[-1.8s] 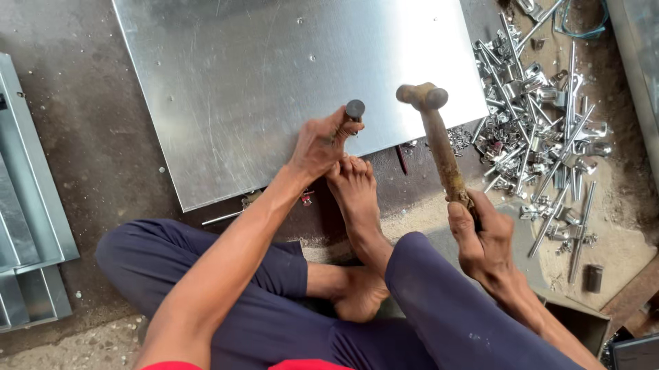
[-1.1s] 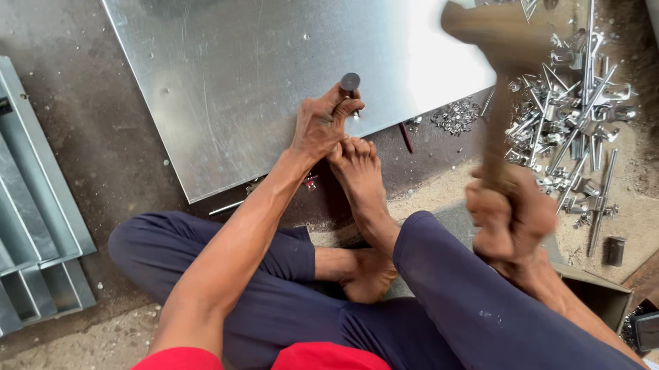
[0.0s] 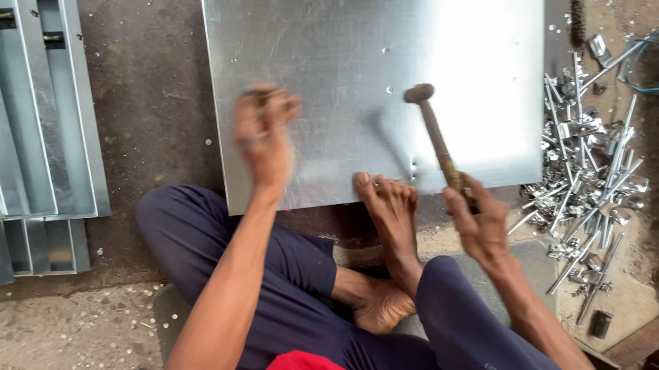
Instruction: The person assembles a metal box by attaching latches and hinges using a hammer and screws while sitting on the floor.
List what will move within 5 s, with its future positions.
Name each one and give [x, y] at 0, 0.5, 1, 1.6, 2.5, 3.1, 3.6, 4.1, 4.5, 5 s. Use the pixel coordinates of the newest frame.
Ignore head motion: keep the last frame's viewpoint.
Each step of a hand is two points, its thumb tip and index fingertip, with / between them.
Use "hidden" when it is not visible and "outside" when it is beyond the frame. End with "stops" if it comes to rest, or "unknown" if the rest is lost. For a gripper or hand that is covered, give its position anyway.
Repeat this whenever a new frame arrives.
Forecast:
ball-peen hammer: [440, 146] [430, 125] hidden [491, 119] hidden [464, 228] [441, 224] stops
steel punch: [263, 101] [368, 79] [382, 86] [377, 93] [399, 80] hidden hidden hidden hidden hidden
steel rod with red hasp: [303, 201] [303, 201] [303, 201] [303, 201] [303, 201] [303, 201] [303, 201] [324, 206] [294, 205] [299, 201]
left hand: [271, 101]/[274, 92] [372, 91]/[372, 81] [379, 99]/[376, 92] [378, 93]/[377, 87] [401, 93]/[400, 86] [359, 234]/[350, 212] [322, 210]/[311, 154] [295, 225]/[296, 203] [267, 218]/[272, 194] [266, 222]/[294, 191]
right hand: [452, 191]/[460, 174] [442, 182]/[439, 177] [484, 177]/[474, 168] [455, 188]/[453, 178] [501, 190]/[494, 176] [479, 254]/[493, 237] [492, 189]/[495, 174] [493, 167]/[501, 164] [485, 164]/[491, 160] [502, 160]/[504, 160]

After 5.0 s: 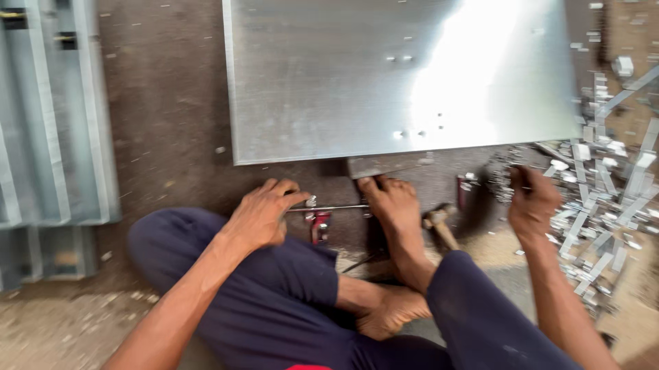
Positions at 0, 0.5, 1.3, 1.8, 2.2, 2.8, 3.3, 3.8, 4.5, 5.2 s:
galvanized metal box lid: [399, 57] [399, 57] [399, 57] [399, 57] [399, 57] [399, 57] [399, 57] [399, 57] [399, 5] [399, 60]
small metal latch bracket: [311, 205] [350, 200] [423, 190] [427, 179] [423, 186] [430, 202] [432, 211] [414, 136] [468, 138] hidden
left hand: [276, 223]/[305, 193] [254, 204]/[264, 184] [416, 185]/[423, 188] [427, 191]/[432, 189] [424, 199]/[431, 186] [420, 215]/[423, 197] [421, 217]/[429, 199] [400, 135]/[401, 134] [349, 196]/[347, 162] [303, 154]/[308, 152]
right hand: [514, 171]/[515, 171] [512, 169]/[515, 159] [498, 190]/[499, 188] [443, 195]/[446, 188] [438, 202]/[439, 196] [446, 208]/[452, 197] [440, 207]/[444, 195] [429, 137]/[430, 132] [446, 140]/[467, 142] [453, 116]/[446, 121]

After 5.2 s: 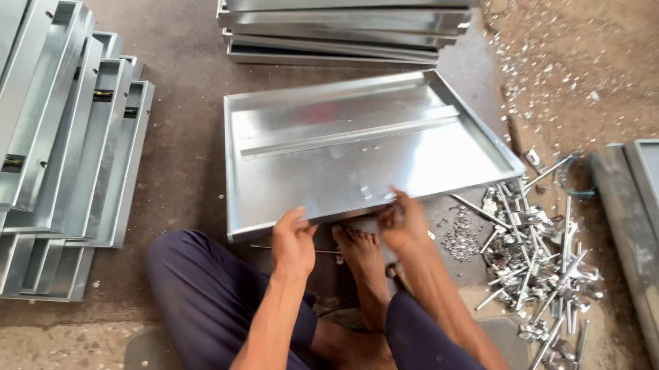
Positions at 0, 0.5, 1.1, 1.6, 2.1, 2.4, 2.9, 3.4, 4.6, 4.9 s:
galvanized metal box lid: [360, 149] [344, 147] [333, 124] [332, 148] [336, 145] [332, 138] [326, 139] [333, 144] [351, 147] [359, 146]
ball-peen hammer: [397, 277] [397, 277] [397, 277] [397, 277] [416, 269] [403, 269] [396, 235] [392, 220] [422, 164] [435, 174]
rectangular steel anvil block: hidden hidden [361, 206] hidden hidden hidden hidden hidden [370, 228] [370, 228]
left hand: [297, 206]/[300, 205] [364, 201]/[367, 209] [339, 172]/[333, 177] [346, 227]/[338, 228] [340, 218]/[341, 217] [338, 217]/[335, 213] [337, 215]/[335, 203] [338, 216]/[336, 205] [350, 206]/[344, 214] [365, 214]/[362, 214]
right hand: [401, 183]/[397, 187] [395, 211]/[381, 209] [350, 184]/[370, 180] [414, 231]/[423, 232] [372, 239]/[378, 223] [365, 235]/[364, 222] [391, 265]/[393, 264] [406, 261]/[410, 272] [413, 213]/[422, 209] [422, 221]/[428, 218]

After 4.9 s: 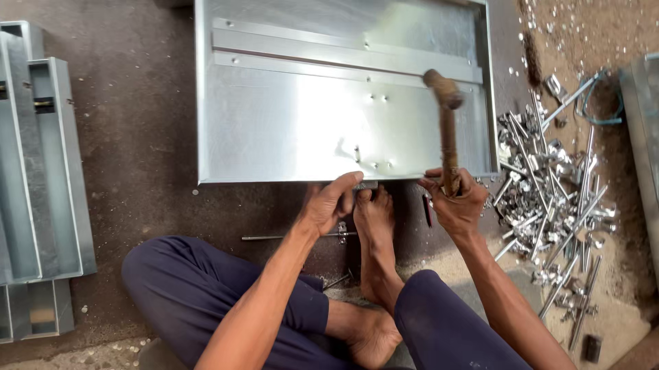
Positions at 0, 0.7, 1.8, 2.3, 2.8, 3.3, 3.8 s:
galvanized metal box lid: [345, 82] [364, 80] [372, 92] [366, 83] stops
ball-peen hammer: [449, 134] [421, 192] [457, 258] [472, 260] stops
small metal latch bracket: [433, 195] [433, 195] [433, 195] [453, 201] [421, 194] [421, 200] [413, 195]
left hand: [358, 180]/[354, 178] [345, 179]/[333, 160] [355, 179]/[341, 174] [447, 202]/[452, 201] [423, 201]/[416, 184] [420, 206]/[417, 199] [408, 204]/[410, 200]
right hand: [427, 179]/[435, 175] [424, 235]/[423, 243] [363, 214]/[362, 209] [480, 213]/[487, 204] [483, 185]/[484, 177] [471, 185]/[473, 183] [421, 209]/[421, 204]

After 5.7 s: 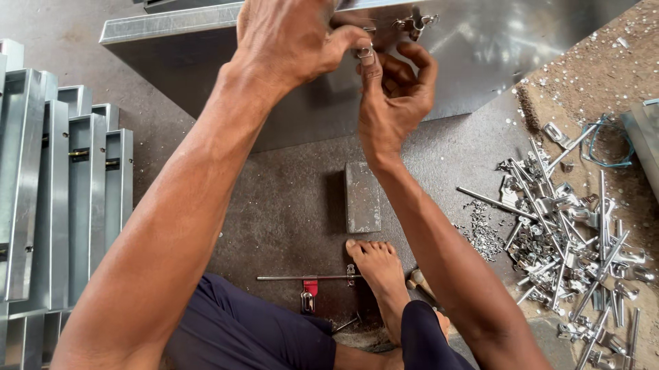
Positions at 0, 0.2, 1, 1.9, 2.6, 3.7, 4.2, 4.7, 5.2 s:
galvanized metal box lid: [345, 67] [349, 88] [365, 162] [349, 155] [367, 155] [365, 144] [368, 155] [371, 115] [372, 137]
ball-peen hammer: [424, 288] [424, 288] hidden [430, 279] [390, 245] [387, 249] [429, 298] [406, 294] [406, 294]
rectangular steel anvil block: [362, 197] [362, 197] hidden hidden hidden hidden hidden [360, 221] hidden
right hand: [367, 56]/[390, 45] [374, 69]/[397, 62] [392, 223]/[386, 226] [441, 293]/[457, 284] [421, 289]/[424, 275] [420, 283]/[426, 282] [475, 322]/[483, 311] [337, 211]/[337, 180] [380, 233]/[383, 202]

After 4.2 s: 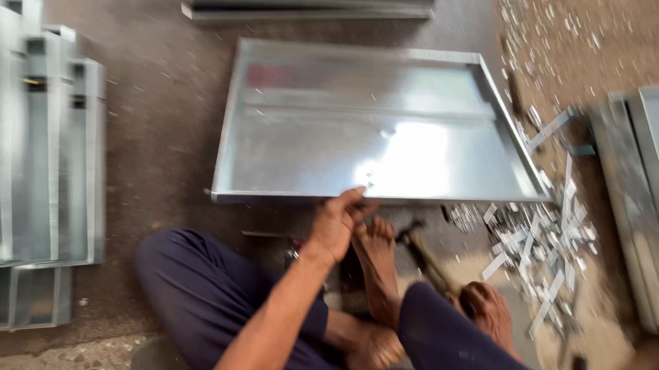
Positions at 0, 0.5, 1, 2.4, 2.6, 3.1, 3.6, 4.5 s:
galvanized metal box lid: [371, 123] [387, 80] [374, 103] [371, 93] [364, 96] [371, 94] [383, 107] [328, 179]
ball-peen hammer: [430, 267] [424, 260] [424, 260] [403, 198] [497, 174] [547, 253] [442, 249] [456, 255]
left hand: [360, 192]/[364, 192] [357, 98]/[369, 103] [351, 177]/[348, 185] [283, 164]/[263, 158] [281, 165]/[260, 161] [281, 167]/[262, 160] [308, 186]/[283, 131] [198, 172]/[217, 161]
right hand: [456, 293]/[463, 284] [336, 177]/[338, 146] [380, 203]/[385, 172] [420, 255]/[417, 242] [423, 236]/[419, 242] [430, 259]/[425, 261] [443, 278]/[446, 279] [411, 285]/[406, 262]

